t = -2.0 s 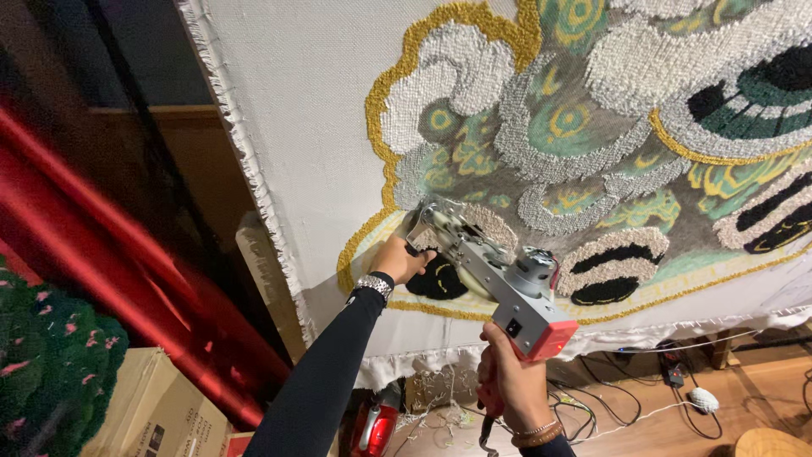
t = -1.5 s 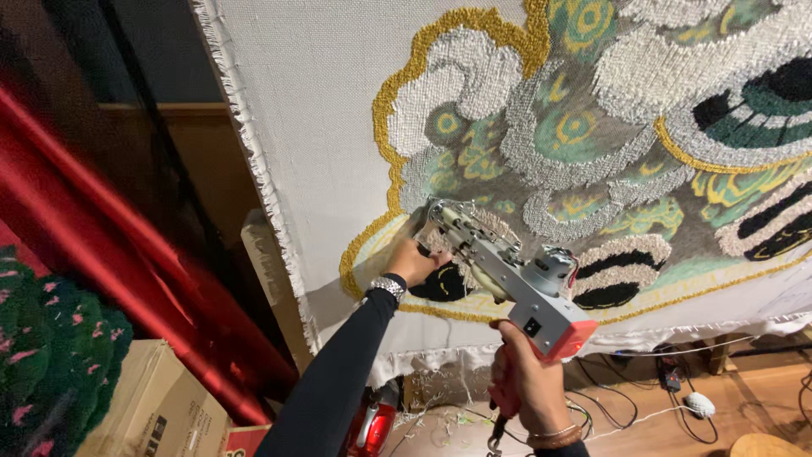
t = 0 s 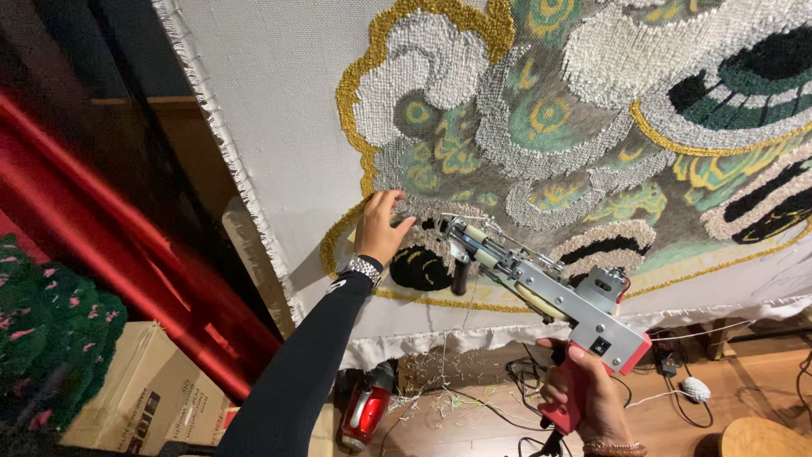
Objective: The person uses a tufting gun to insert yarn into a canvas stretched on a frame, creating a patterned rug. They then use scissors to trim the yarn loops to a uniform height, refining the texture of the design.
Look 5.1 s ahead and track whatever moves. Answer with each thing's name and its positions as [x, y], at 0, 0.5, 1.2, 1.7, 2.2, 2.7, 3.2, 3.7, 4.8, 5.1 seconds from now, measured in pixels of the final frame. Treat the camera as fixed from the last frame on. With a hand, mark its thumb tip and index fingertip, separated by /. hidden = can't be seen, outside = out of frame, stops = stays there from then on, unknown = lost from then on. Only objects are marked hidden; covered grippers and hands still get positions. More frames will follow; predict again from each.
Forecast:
gray and red tufting gun: [558, 298] [536, 292] [523, 283] [497, 284] [469, 286] [472, 282] [478, 279] [546, 269] [590, 266] [580, 269]
left hand: [413, 218]/[403, 197] [406, 224]/[400, 222] [403, 239]/[398, 231] [451, 269]/[446, 278] [380, 248]/[372, 241] [382, 245]/[374, 238] [387, 247]/[377, 243] [478, 269]/[471, 253] [443, 231]/[451, 232] [416, 217]/[429, 222]
right hand: [573, 350]/[540, 344] [553, 347]/[522, 341] [535, 332]/[505, 328] [486, 330]/[485, 327] [446, 321]/[439, 329] [451, 315]/[446, 328] [457, 314]/[449, 324] [575, 325]/[537, 327] [627, 341]/[579, 323] [618, 344]/[578, 329]

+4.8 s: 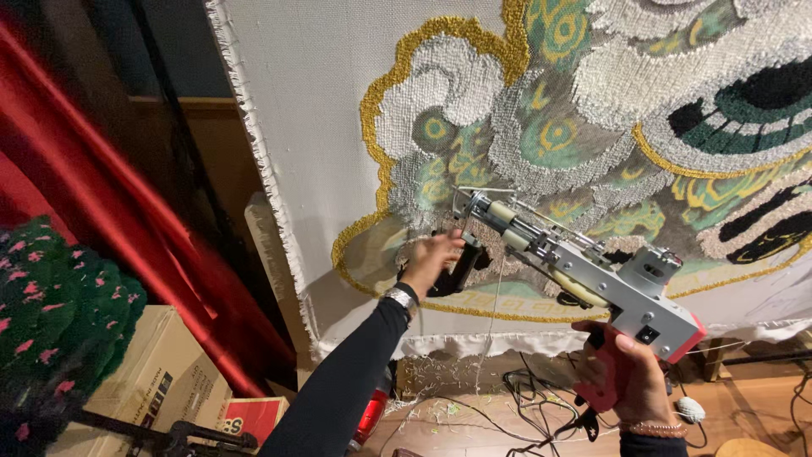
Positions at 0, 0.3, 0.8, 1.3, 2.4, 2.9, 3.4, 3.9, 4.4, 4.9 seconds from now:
gray and red tufting gun: [590, 272] [581, 274] [551, 275] [531, 266] [523, 247] [516, 243] [496, 240] [464, 241] stops
left hand: [453, 234]/[460, 236] [427, 220]/[439, 225] [442, 272]/[445, 257] [451, 271]/[447, 278] [435, 265]/[437, 265] [433, 266]/[435, 269] [428, 243]/[425, 249] [410, 228]/[403, 242] [408, 220]/[396, 243] [410, 217]/[402, 239]
right hand: [622, 341]/[578, 325] [613, 345]/[576, 331] [585, 340]/[549, 330] [556, 322]/[524, 316] [551, 299]/[515, 302] [544, 293]/[510, 300] [500, 288]/[485, 291] [457, 294]/[460, 292] [456, 287]/[453, 295] [461, 284]/[458, 293]

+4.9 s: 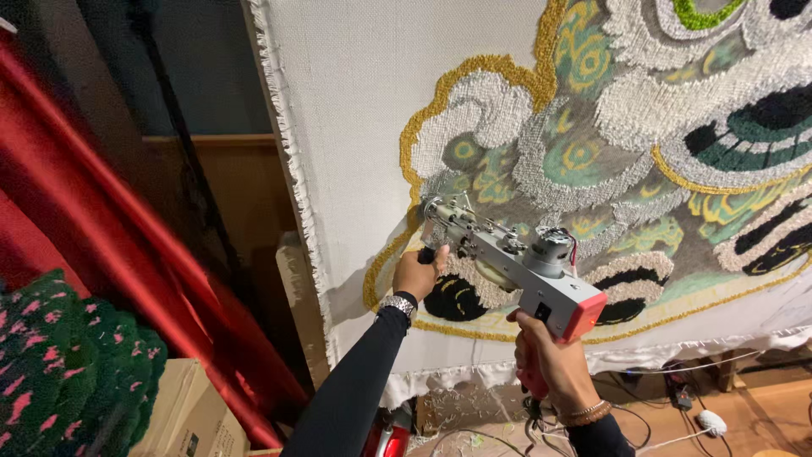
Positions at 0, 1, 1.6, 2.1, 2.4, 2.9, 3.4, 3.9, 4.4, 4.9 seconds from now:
gray and red tufting gun: [518, 268] [572, 278] [623, 288] [615, 298] [609, 297] [618, 279] [644, 283] [786, 320] outside outside
left hand: [449, 249]/[439, 272] [497, 277]/[495, 272] [530, 279]/[525, 281] [523, 295]/[523, 294] [504, 311]/[504, 302] [530, 299]/[533, 303] [572, 305]/[577, 298] [716, 320]/[713, 324] outside outside
right hand: [521, 316]/[517, 325] [619, 334]/[579, 330] [674, 359]/[620, 342] [669, 366]/[613, 355] [695, 350]/[615, 352] [703, 308]/[640, 322] [716, 302]/[666, 315] outside/[787, 354] outside outside

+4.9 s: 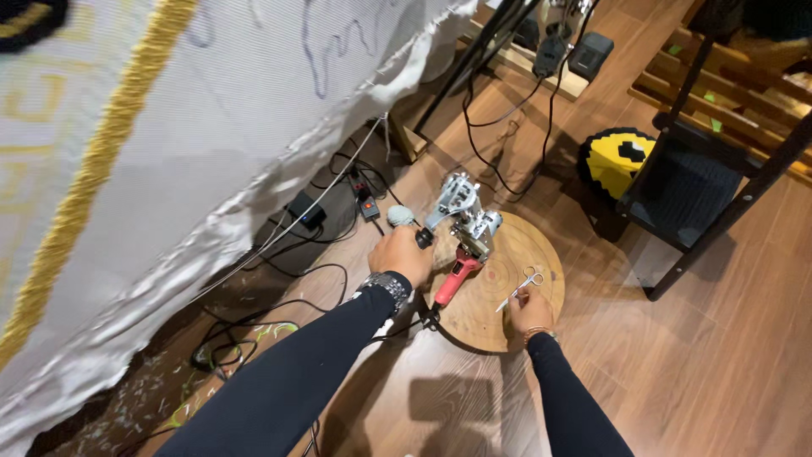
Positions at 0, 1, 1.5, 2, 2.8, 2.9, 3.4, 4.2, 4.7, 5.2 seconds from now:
gray and red tufting gun: [467, 239] [505, 233] [489, 242] [489, 242] hidden hidden hidden hidden hidden hidden
small silver scissors: [521, 288] [575, 240] [589, 220] outside hidden hidden hidden hidden hidden hidden
left hand: [435, 239]/[425, 242] [484, 251]/[470, 232] [463, 224]/[465, 190] unknown
right hand: [508, 296]/[520, 290] [565, 237]/[561, 239] [577, 212]/[571, 218] outside unknown

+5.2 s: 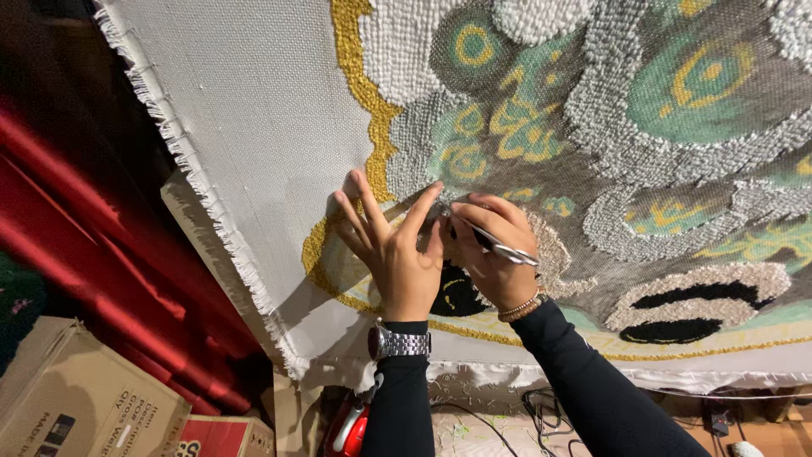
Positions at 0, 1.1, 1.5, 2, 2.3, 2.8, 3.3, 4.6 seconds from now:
right hand: [459, 220]/[460, 208] [451, 218]/[455, 208] [451, 222]/[453, 211] [454, 225]/[454, 212] [448, 222]/[450, 209] [452, 221]/[452, 209] [450, 221]/[452, 210] [443, 224]/[444, 213]

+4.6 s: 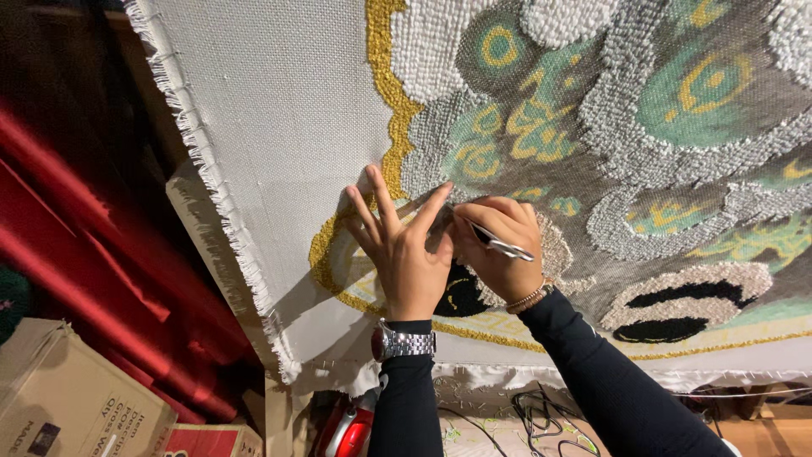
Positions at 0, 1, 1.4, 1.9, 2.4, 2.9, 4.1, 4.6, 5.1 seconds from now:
small silver scissors: [497, 242] [508, 249] [507, 250] [504, 253] [514, 248] [510, 237] [507, 237] stops

